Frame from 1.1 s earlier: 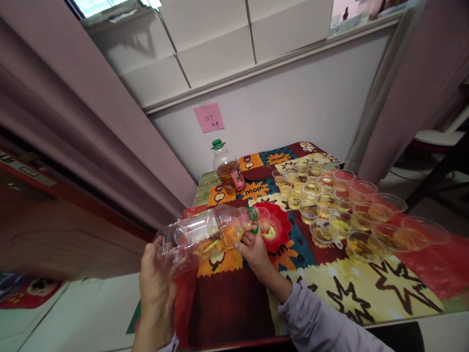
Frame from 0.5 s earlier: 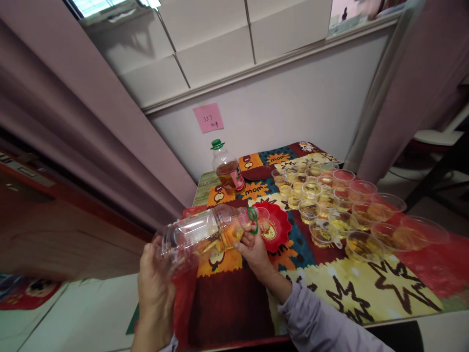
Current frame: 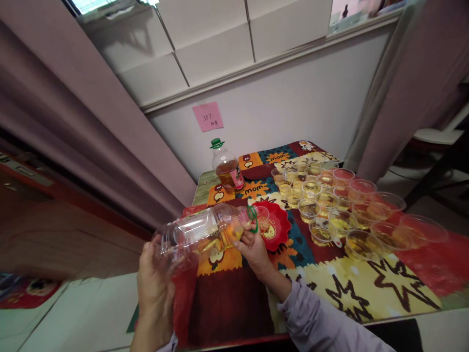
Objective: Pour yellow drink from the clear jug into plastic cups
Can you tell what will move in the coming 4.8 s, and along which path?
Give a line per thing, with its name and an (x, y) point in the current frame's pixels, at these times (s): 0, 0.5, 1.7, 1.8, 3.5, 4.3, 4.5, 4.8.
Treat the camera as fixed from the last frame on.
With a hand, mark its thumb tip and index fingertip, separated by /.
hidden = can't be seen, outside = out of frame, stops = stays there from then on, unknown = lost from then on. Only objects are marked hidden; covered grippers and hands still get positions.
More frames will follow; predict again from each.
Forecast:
left hand: (151, 242)/(162, 240) (151, 241)/(161, 239) (151, 241)/(162, 238) (151, 241)/(162, 238) (227, 255)/(190, 251) (226, 246)/(193, 241) (223, 254)/(191, 248) (244, 275)/(235, 267)
right hand: (234, 242)/(247, 231) (234, 242)/(247, 231) (234, 243)/(247, 229) (234, 243)/(247, 229) (205, 256)/(199, 227) (273, 246)/(280, 256) (272, 240)/(282, 253) (280, 236)/(287, 240)

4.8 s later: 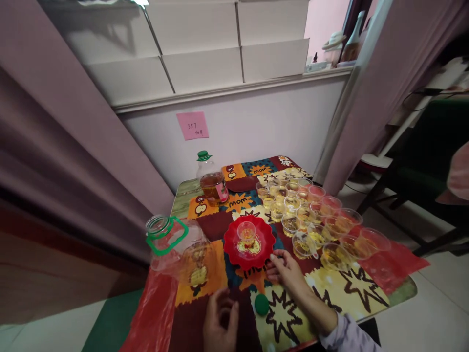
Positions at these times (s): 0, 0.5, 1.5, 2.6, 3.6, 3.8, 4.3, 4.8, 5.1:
clear uncapped jug with green handle: (181, 254) (181, 254) (182, 255) (195, 259) (193, 250) (193, 247) (189, 250) stops
left hand: (234, 301)/(223, 291) (243, 258)/(236, 259) (194, 281)/(143, 281) (220, 270)/(184, 259) unknown
right hand: (269, 253)/(273, 256) (264, 248)/(269, 248) (266, 273)/(269, 276) (267, 278)/(270, 282) (263, 269)/(266, 275) (263, 270)/(266, 276) (263, 272)/(264, 279) (258, 271)/(259, 278) (254, 264)/(256, 272)

